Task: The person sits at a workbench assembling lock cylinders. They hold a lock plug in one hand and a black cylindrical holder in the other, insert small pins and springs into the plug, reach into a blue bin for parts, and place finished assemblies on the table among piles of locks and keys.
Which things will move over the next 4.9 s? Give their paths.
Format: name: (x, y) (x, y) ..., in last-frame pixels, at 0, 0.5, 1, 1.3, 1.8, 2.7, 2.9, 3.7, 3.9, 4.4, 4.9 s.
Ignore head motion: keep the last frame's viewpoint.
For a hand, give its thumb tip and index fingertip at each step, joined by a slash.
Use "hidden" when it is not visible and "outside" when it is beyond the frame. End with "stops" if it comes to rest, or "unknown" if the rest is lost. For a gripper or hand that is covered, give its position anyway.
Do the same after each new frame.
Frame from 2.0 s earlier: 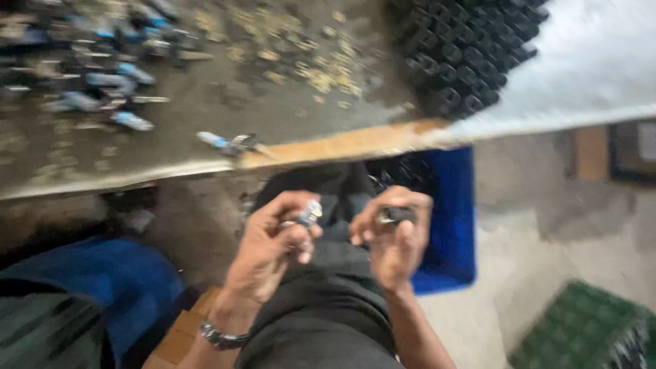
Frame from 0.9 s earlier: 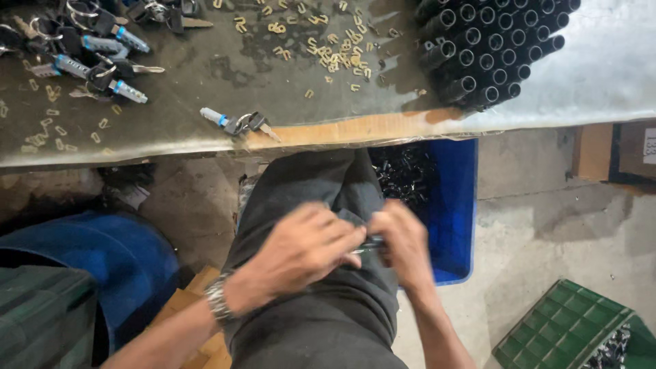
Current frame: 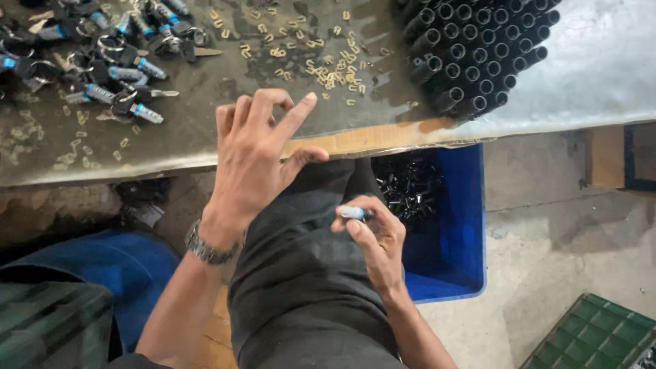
silver and blue lock plug with keys: (356, 213) (350, 211) (348, 218) (350, 219) (348, 219) (353, 217) (350, 220) (343, 228) (332, 227) (339, 200) (356, 227)
black cylindrical lock housing: (472, 108) (472, 108) (472, 108) (472, 108) (472, 108) (472, 108) (472, 108) (472, 108) (472, 108) (471, 161) (380, 229)
small brass U-shaped clip: hidden hidden hidden (334, 208) (328, 215) (345, 213) (344, 216) hidden hidden hidden hidden
left hand: (325, 157)/(308, 104) (289, 184)/(286, 174) (307, 200)/(311, 194) (322, 208)/(325, 201) (322, 219)/(323, 209) (331, 215)/(333, 208) (336, 219)/(336, 212) (342, 237)/(345, 225) (338, 233)/(337, 224) (323, 205)/(344, 191) (347, 233)/(347, 226)
right hand: (346, 221)/(341, 209) (355, 216)/(347, 206) (349, 226)/(353, 216) (349, 229)/(354, 218) (352, 229)/(353, 220) (365, 218)/(340, 214) (367, 220)/(352, 221) (406, 196)/(401, 199) (475, 119)/(493, 117) (460, 168)/(483, 164) (399, 222)/(389, 222)

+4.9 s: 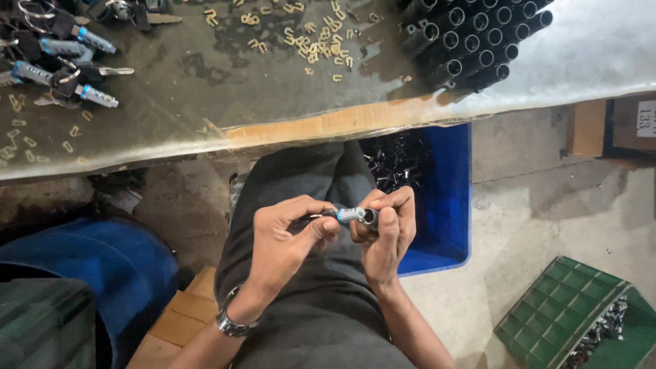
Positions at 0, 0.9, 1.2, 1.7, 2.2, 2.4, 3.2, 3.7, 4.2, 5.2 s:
silver and blue lock plug with keys: (346, 215) (365, 219) hidden hidden hidden hidden hidden hidden hidden hidden
black cylindrical lock housing: (372, 217) (389, 221) hidden hidden hidden hidden hidden hidden hidden hidden
silver and blue lock plug with keys: (94, 95) (94, 95) (93, 97) (289, 189) (345, 202) (339, 218) (341, 216) (352, 219) (349, 219) (315, 199)
small brass U-shaped clip: hidden hidden hidden hidden hidden hidden (333, 207) (346, 211) (349, 212) hidden
left hand: (337, 222)/(337, 215) (332, 230)/(327, 187) (81, 106)/(93, 86) (289, 212)/(279, 178) (332, 153)/(329, 90) (294, 160)/(292, 157) (327, 210)/(328, 203) (337, 214)/(340, 205) (341, 212)/(340, 205) (322, 200)/(324, 191)
right hand: (392, 210)/(381, 208) (406, 197)/(396, 214) (448, 175)/(452, 169) (326, 230)/(320, 208) (345, 214)/(333, 187) (335, 229)/(329, 204) (347, 225)/(344, 221) (357, 225)/(354, 222) (354, 227)/(352, 227) (436, 70)/(460, 62)

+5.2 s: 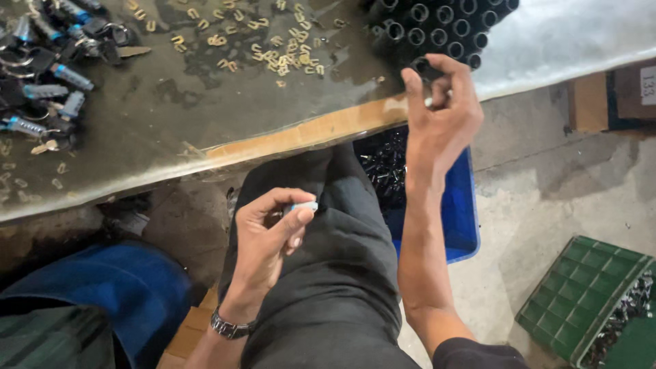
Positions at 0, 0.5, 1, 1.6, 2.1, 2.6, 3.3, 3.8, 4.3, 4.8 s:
silver and blue lock plug with keys: (302, 208) (319, 214) (340, 223) (349, 232) hidden hidden hidden hidden hidden hidden
black cylindrical lock housing: (420, 71) (373, 217) (363, 223) (359, 232) hidden hidden hidden hidden hidden hidden
left hand: (309, 209)/(311, 199) (309, 221)/(325, 225) (324, 232)/(321, 221) (336, 244)/(341, 232) (141, 152)/(182, 108) (171, 110)/(145, 110) (197, 60)/(173, 58) unknown
right hand: (407, 67)/(430, 57) (395, 216)/(374, 202) (371, 203)/(368, 217) (352, 207)/(355, 227) (428, 175)/(420, 186) (417, 156)/(415, 156) (414, 140)/(417, 141) (415, 135)/(420, 137) (414, 142)/(420, 143) (416, 138)/(423, 139)

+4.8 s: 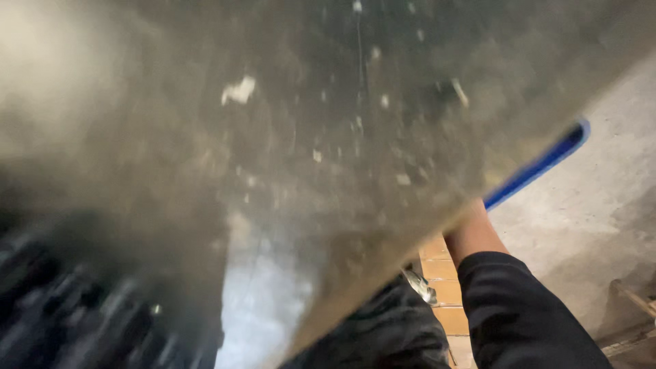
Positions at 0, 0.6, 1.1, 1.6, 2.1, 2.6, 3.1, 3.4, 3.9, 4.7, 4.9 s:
left hand: (86, 311)/(71, 307) (163, 362)/(152, 356) outside outside outside outside outside outside outside outside outside
right hand: (375, 97)/(388, 83) (365, 215)/(362, 200) outside outside outside outside outside outside outside outside outside

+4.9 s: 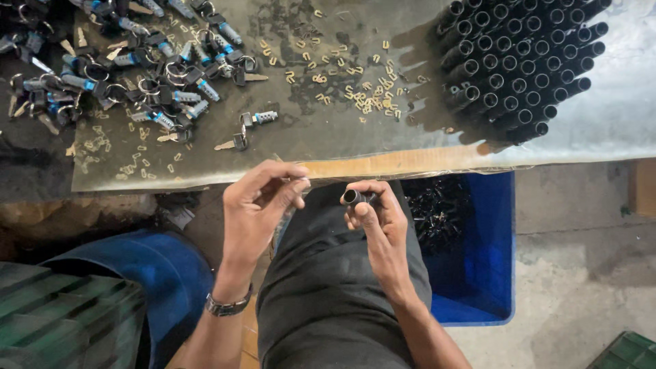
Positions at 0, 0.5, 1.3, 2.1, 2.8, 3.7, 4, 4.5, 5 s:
silver and blue lock plug with keys: (260, 118) (260, 118) (260, 118) (260, 118) (260, 118) (261, 118) (261, 122) (350, 226) (358, 238)
black cylindrical lock housing: (359, 198) (364, 208) (398, 219) (388, 227) (383, 232) (379, 227) (382, 223) (387, 231) (398, 247)
small silver metal clip: (304, 181) (327, 192) (367, 211) (366, 218) hidden hidden hidden hidden hidden
left hand: (300, 182)/(300, 173) (304, 158)/(307, 153) (357, 208)/(366, 202) (359, 230)/(363, 208) (364, 244)/(374, 221) (258, 141)/(247, 116) (255, 134)/(249, 127) (325, 218)/(331, 215) (349, 249)/(362, 260)
right hand: (359, 203)/(353, 189) (361, 208)/(354, 197) (402, 225)/(391, 206) (381, 240)/(389, 217) (369, 244)/(380, 221) (384, 236)/(377, 221) (389, 229)/(383, 219) (404, 219)/(393, 223) (412, 228)/(406, 235)

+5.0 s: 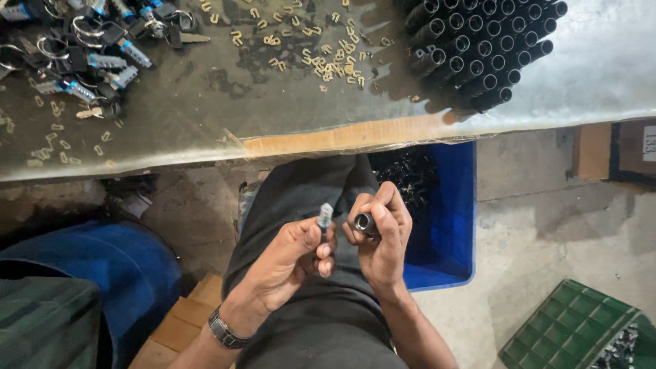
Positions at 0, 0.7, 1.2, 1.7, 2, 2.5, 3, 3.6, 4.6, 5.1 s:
silver and blue lock plug with keys: (325, 217) (345, 226) (347, 229) (350, 222) (342, 206) (329, 232) (329, 208) (262, 120) (242, 97) (242, 97)
black cylindrical lock housing: (366, 223) (367, 224) (369, 226) (370, 219) (368, 206) (359, 250) (370, 224) (344, 174) (297, 188) outside
left hand: (315, 230)/(329, 239) (331, 235)/(326, 228) (338, 234)/(342, 227) (338, 227)/(340, 227) (333, 213)/(339, 204) (342, 234)/(344, 237) (315, 210)/(327, 203) (248, 126)/(244, 113) (291, 211)/(281, 185) outside
right hand: (380, 203)/(374, 211) (376, 201)/(372, 214) (356, 202)/(364, 215) (355, 197)/(365, 211) (344, 192)/(356, 194) (315, 238)/(344, 232) (330, 208)/(357, 207) (310, 164)/(328, 167) (304, 197)/(310, 168) (307, 177)/(305, 155)

